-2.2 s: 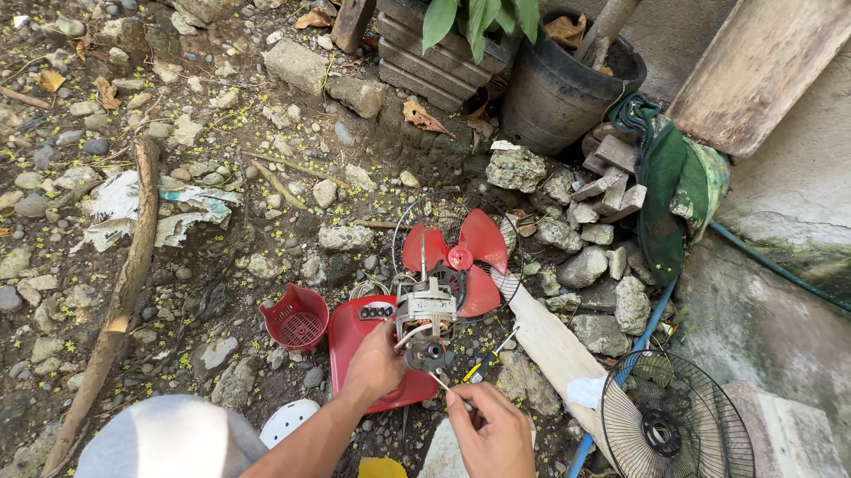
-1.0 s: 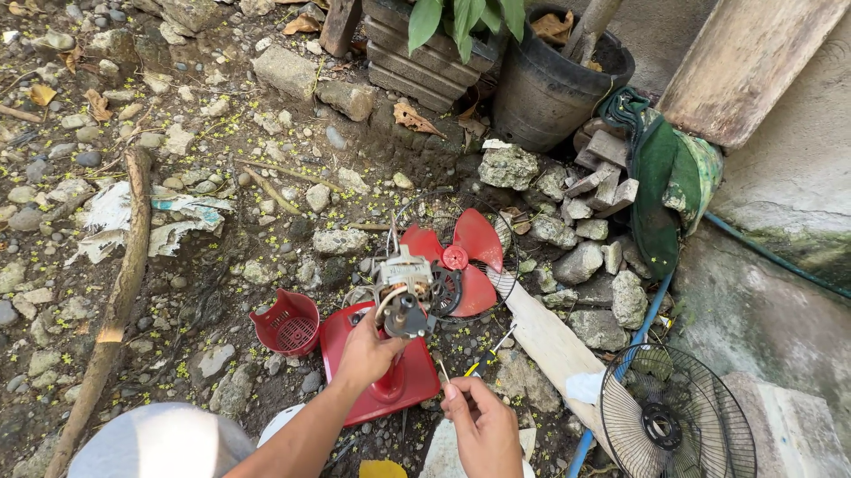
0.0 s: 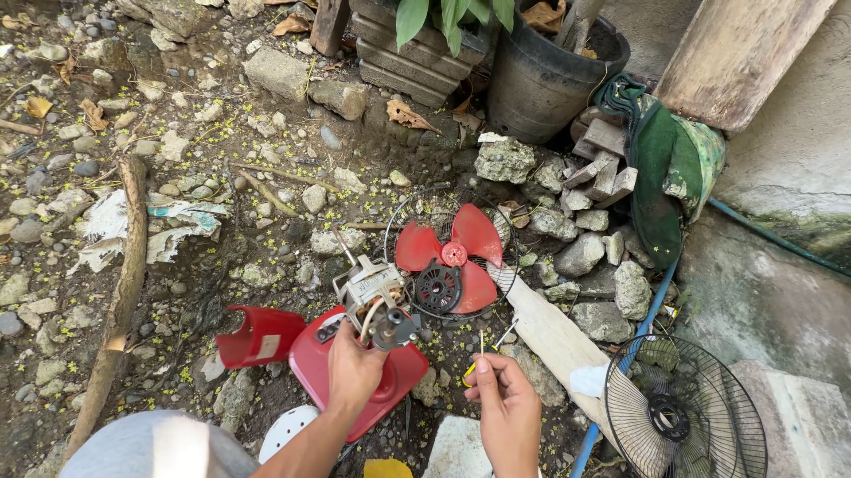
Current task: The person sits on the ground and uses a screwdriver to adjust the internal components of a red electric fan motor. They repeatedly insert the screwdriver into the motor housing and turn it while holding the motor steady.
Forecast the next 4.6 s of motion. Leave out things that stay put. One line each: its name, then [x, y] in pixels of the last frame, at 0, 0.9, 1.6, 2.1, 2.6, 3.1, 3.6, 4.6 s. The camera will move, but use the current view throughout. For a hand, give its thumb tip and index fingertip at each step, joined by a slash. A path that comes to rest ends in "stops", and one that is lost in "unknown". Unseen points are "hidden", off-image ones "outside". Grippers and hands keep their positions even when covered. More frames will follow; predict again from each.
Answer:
red fan stand with exposed motor: [366, 335] [371, 339] [371, 336] [382, 333] [384, 331] [389, 335] [411, 336] [432, 348]
thin stick-like tool: [481, 347] [438, 356] [454, 343] [464, 346] [469, 343] [474, 345] [500, 336] [533, 353]
red plastic motor cover: [259, 337] [233, 354] stops
left hand: [394, 336]/[369, 316] [402, 342]/[370, 321] [403, 341]/[372, 327] [412, 338]/[387, 322] [401, 340]/[387, 309] [414, 340]/[392, 312] [447, 337]/[412, 306] [468, 352]/[433, 317]
right hand: [483, 363]/[473, 362] [444, 372]/[445, 372] [460, 359]/[458, 358] [467, 353]/[459, 353] [474, 352]/[463, 355] [479, 351]/[469, 354] [507, 351]/[495, 351] [540, 358]/[533, 355]

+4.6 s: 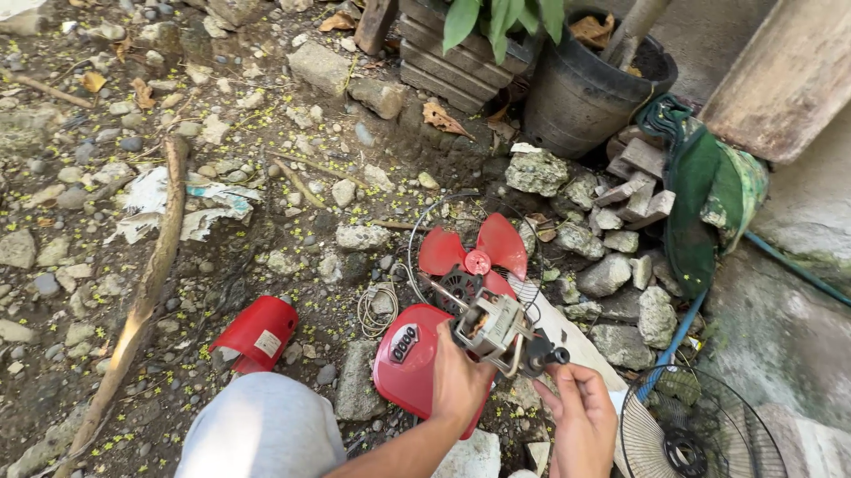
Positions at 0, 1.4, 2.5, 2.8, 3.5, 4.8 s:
red fan stand with exposed motor: [456, 349] [384, 287] [391, 300] [398, 308] [444, 361] [449, 348]
thin stick-like tool: [558, 366] [410, 382] [450, 385] [478, 361] hidden hidden
left hand: [492, 358]/[459, 319] [412, 289]/[383, 263] [408, 314]/[378, 288] [425, 311]/[388, 291] [485, 374]/[451, 335] [485, 371]/[456, 318]
right hand: [565, 373]/[557, 369] [411, 387]/[408, 386] [449, 389]/[439, 382] [477, 372]/[469, 367] [510, 357]/[509, 338] [544, 384]/[537, 372]

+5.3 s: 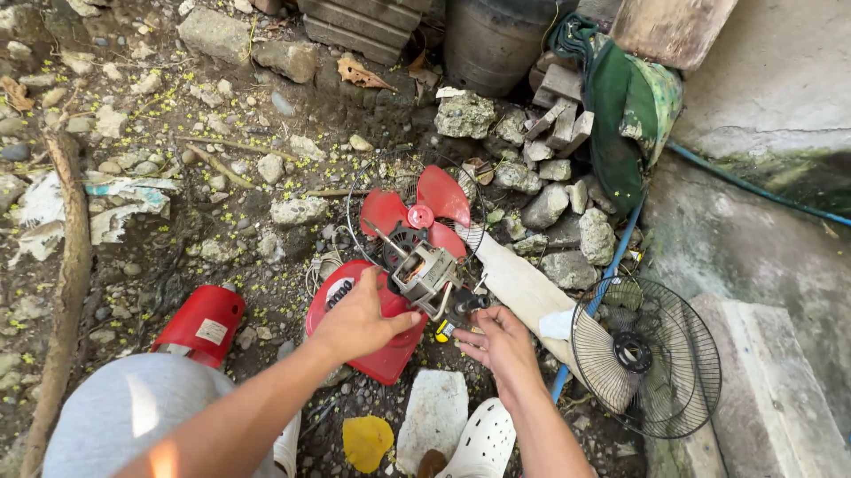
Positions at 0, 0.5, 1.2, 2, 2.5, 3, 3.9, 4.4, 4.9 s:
thin stick-like tool: [468, 317] [476, 331] [494, 318] [472, 320] [486, 316] [506, 313] [472, 325] [470, 315] [469, 350]
left hand: [417, 319]/[376, 270] [428, 294]/[376, 254] [389, 253]/[366, 238] [390, 261]/[372, 246] [391, 264]/[371, 247] [397, 267]/[376, 248] [408, 278]/[381, 254] [389, 286]/[377, 273] [402, 451]/[393, 437]
right hand: [482, 317]/[476, 319] [488, 312]/[477, 314] [510, 327]/[504, 324] [483, 330]/[482, 330] [495, 325]/[492, 325] [496, 312]/[492, 315] [487, 333]/[484, 337] [485, 328]/[480, 331] [480, 349]/[496, 370]

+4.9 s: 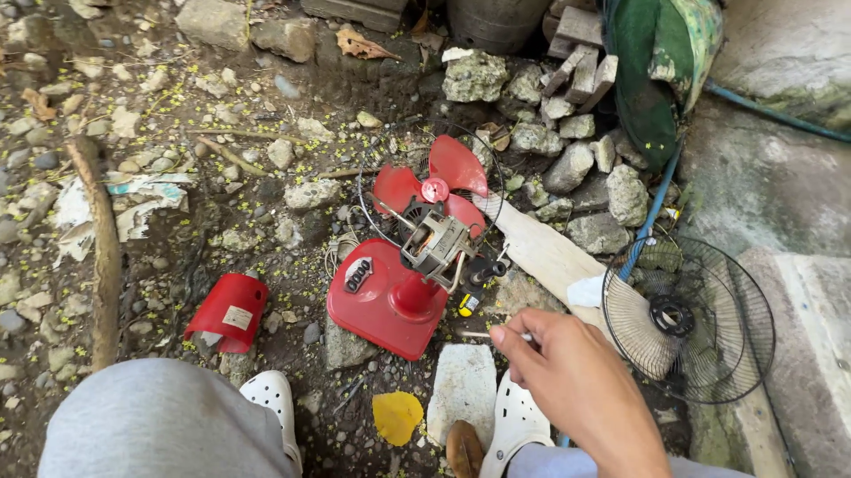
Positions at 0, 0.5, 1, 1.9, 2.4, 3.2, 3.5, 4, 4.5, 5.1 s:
red fan stand with exposed motor: [410, 281] [410, 281] [410, 281] [410, 281] [410, 281] [401, 278] [386, 261] [362, 258] [339, 247] [338, 251]
thin stick-like tool: [479, 335] [475, 357] hidden hidden [520, 290] hidden hidden hidden [413, 237] [441, 215]
left hand: [421, 436]/[412, 422] [423, 388]/[416, 382] [412, 367]/[401, 344] [416, 382]/[411, 379] [404, 315]/[383, 289] [435, 288]/[417, 265] [415, 274]/[395, 255] [397, 268]/[379, 253] [379, 253]/[356, 247] [345, 280]/[338, 272]
right hand: [490, 333]/[510, 354] [481, 353]/[491, 376] [414, 367]/[420, 370] [445, 408]/[451, 401] [523, 294]/[525, 312] [458, 279]/[453, 268] [432, 262]/[430, 252] [426, 255]/[418, 243] [416, 242]/[404, 246] [448, 224]/[444, 235]

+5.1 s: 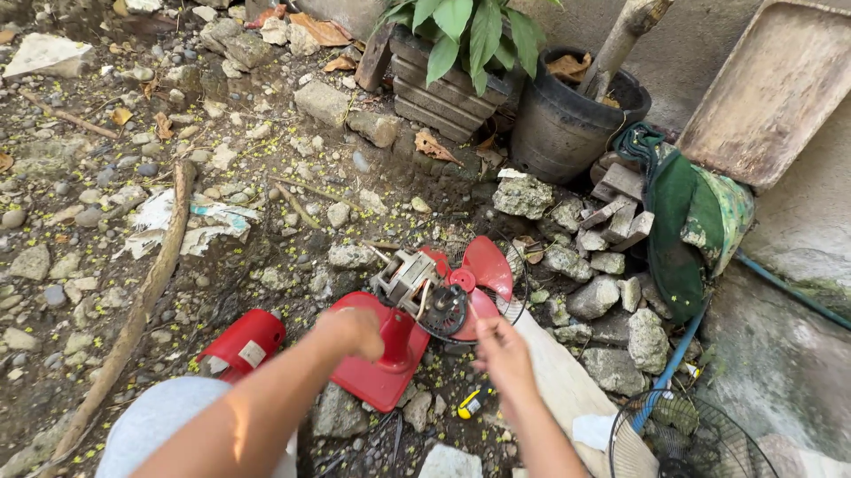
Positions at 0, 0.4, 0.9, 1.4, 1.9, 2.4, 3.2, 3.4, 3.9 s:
red fan stand with exposed motor: [395, 321] [395, 321] [388, 323] [398, 323] [392, 328] [384, 330] stops
thin stick-like tool: [475, 313] [456, 344] [460, 352] [448, 346] [448, 334] [444, 333] [458, 318] [460, 317] [447, 330]
left hand: [373, 350]/[367, 341] [420, 255]/[418, 241] [413, 269]/[414, 254] [417, 274]/[419, 254] [410, 275]/[417, 255] [409, 276]/[418, 256] [427, 297]/[447, 277] [424, 290]/[442, 273] [446, 302]/[454, 280]
right hand: [479, 324]/[473, 333] [469, 356]/[463, 360] [473, 370]/[468, 369] [460, 358]/[458, 358] [459, 348]/[460, 348] [451, 348]/[452, 349] [471, 333]/[469, 333] [472, 331]/[469, 333] [460, 340]/[461, 342]

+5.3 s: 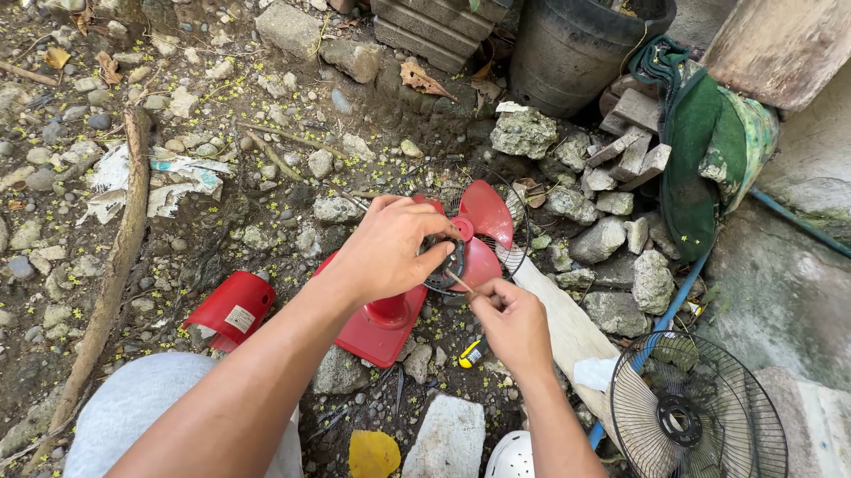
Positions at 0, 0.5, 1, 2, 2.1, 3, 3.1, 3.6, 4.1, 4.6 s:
thin stick-like tool: [460, 281] [468, 265] [461, 286] [450, 277] [441, 282] [444, 294] [455, 287] [451, 299] [462, 288] [439, 283]
left hand: [443, 252]/[451, 239] [447, 253]/[450, 240] [445, 252]/[448, 238] [451, 252]/[448, 240] [452, 252]/[449, 240] [447, 248]/[448, 236] [444, 244]/[445, 234] [435, 300]/[435, 288] [418, 289]/[406, 291] [396, 298]/[387, 295]
right hand: [475, 299]/[471, 302] [473, 284]/[465, 288] [476, 295]/[472, 297] [444, 295]/[435, 299] [438, 297]/[431, 302] [454, 307]/[446, 307] [466, 310]/[456, 313] [469, 316]/[459, 319] [479, 308]/[467, 304] [446, 302]/[447, 296]

